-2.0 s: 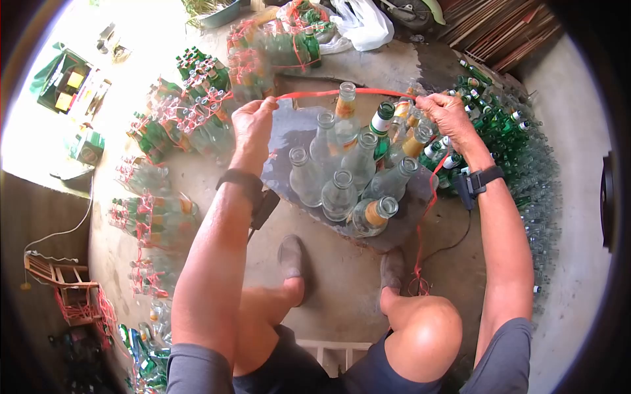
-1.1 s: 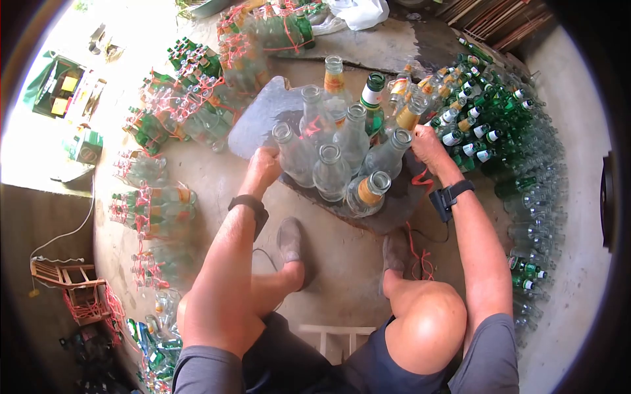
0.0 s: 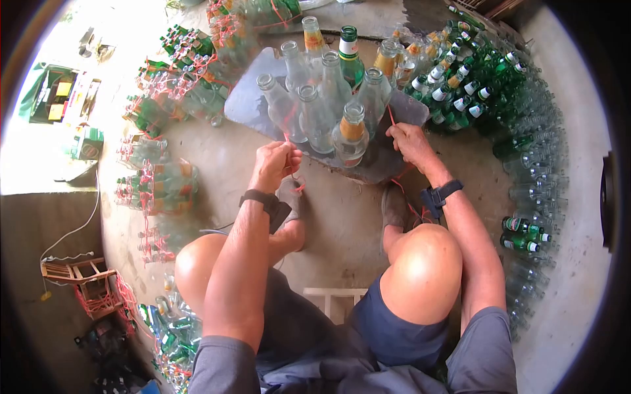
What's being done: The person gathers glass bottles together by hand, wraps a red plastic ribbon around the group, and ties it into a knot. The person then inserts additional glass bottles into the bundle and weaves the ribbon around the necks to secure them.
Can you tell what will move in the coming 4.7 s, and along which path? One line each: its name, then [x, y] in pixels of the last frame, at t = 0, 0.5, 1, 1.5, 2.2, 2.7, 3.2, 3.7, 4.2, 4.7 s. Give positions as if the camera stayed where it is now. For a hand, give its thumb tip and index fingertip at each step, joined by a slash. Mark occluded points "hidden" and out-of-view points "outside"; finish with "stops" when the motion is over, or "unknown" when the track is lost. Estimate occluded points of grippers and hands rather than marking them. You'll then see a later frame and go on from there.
red plastic ribbon: [390, 115] [392, 129] [386, 135] [403, 130] [400, 137] [395, 142] [382, 146] [377, 147] [346, 167] [339, 162]
left hand: [289, 142]/[295, 148] [306, 153]/[313, 156] [328, 161]/[333, 166] [330, 165]/[336, 171] [342, 168]/[347, 174] [350, 171]/[355, 177] [358, 171]/[361, 175] [363, 172]/[369, 177] [362, 171]/[366, 182] [359, 170]/[359, 173]
right hand: [392, 127]/[388, 137] [390, 151]/[388, 163] [379, 165]/[380, 178] [412, 155]/[414, 162] [408, 172]/[398, 185] [399, 180]/[391, 194] [370, 192]/[364, 204] [354, 202]/[358, 217] [370, 179]/[371, 191] [387, 183]/[386, 194]

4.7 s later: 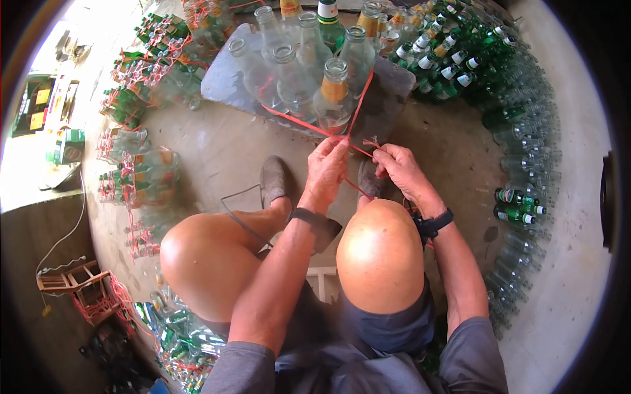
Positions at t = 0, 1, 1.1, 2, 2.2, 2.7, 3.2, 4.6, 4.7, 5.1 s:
right hand: [376, 151]/[375, 163] [363, 110]/[359, 124] [365, 113]/[361, 125] [360, 140]/[352, 130] [361, 143]/[355, 136] [362, 139]/[364, 135] [364, 129]/[369, 126] [353, 135]/[351, 131] [353, 134]/[351, 131] [356, 136]/[348, 137]

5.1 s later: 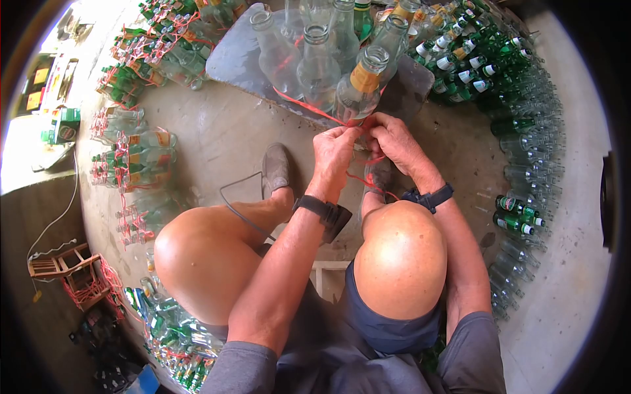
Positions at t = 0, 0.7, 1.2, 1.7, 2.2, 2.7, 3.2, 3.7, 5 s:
left hand: [360, 127]/[363, 131] [353, 131]/[354, 137] [349, 129]/[350, 131] [349, 129]/[350, 133] [350, 129]/[351, 130] [352, 130]/[353, 132] [360, 136]/[362, 140] [362, 132]/[365, 139] [350, 134]/[353, 141]
right hand: [373, 131]/[363, 131] [366, 124]/[365, 123] [367, 121]/[369, 120] [370, 121]/[370, 120] [372, 121]/[369, 118] [373, 132]/[372, 137] [369, 151]/[367, 158] [358, 129]/[355, 135] [359, 130]/[356, 135]

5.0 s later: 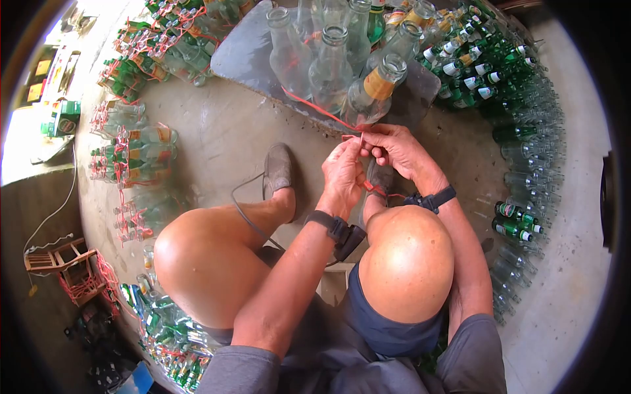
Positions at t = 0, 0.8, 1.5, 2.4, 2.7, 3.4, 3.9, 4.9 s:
left hand: [356, 137]/[358, 144] [364, 142]/[361, 138] [368, 137]/[363, 131] [365, 127]/[362, 131] [364, 135]/[362, 138] [365, 135]/[360, 134] [363, 138]/[358, 136] [353, 141]/[353, 142]
right hand: [365, 133]/[362, 138] [366, 134]/[360, 135] [367, 138]/[360, 139] [369, 136]/[370, 143] [373, 138]/[370, 143] [372, 133]/[364, 138] [370, 132]/[366, 141] [380, 123]/[372, 130]

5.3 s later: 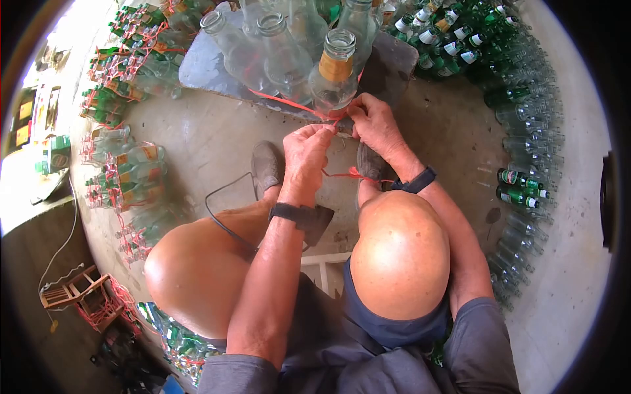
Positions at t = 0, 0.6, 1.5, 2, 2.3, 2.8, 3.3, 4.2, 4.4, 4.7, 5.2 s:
left hand: [331, 126]/[333, 131] [333, 126]/[336, 128] outside [253, 1]/outside [266, 2]/outside [262, 3]/[264, 1] [256, 6]/[258, 1] [244, 6]/[248, 2] [245, 6]/[249, 2] [239, 7]/[245, 5] [242, 7]/[243, 5]
right hand: [349, 109]/[349, 115] [356, 112]/[355, 117] [354, 23]/outside [338, 30]/[354, 20] [340, 29]/[357, 22] [348, 28]/[363, 24] [358, 26]/[370, 24] [374, 31]/[388, 29] [374, 28]/[387, 26] [378, 34]/[387, 23] [368, 33]/[389, 21]

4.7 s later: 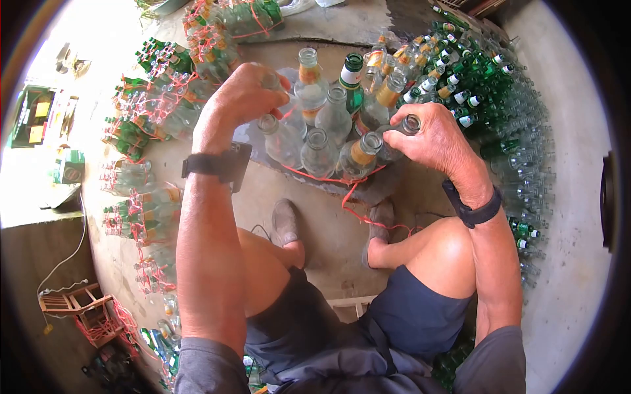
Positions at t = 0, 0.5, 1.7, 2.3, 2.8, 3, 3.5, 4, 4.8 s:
bundle of mostly clear glass bottles: [333, 122] [332, 120] [319, 125] [318, 131] [330, 121] stops
green glass bottle with white label: hidden [453, 126] [453, 126] [453, 126] [453, 126] [453, 126] [453, 126] [455, 124] [492, 143]
left hand: [283, 99]/[285, 93] [283, 98]/[283, 91] [284, 99]/[278, 100] [291, 96]/[281, 86] [293, 79]/[274, 79] [292, 69]/[275, 67] [309, 70]/[293, 62] [306, 61]/[290, 58] [321, 63]/[303, 62]
right hand: [392, 136]/[399, 122] [385, 141]/[401, 121] [321, 101]/[334, 92] [309, 101]/[322, 93] [390, 47]/[403, 53] [467, 77]/[471, 85] [473, 122]/[483, 108] [466, 120]/[472, 116] [526, 135]/[529, 136]

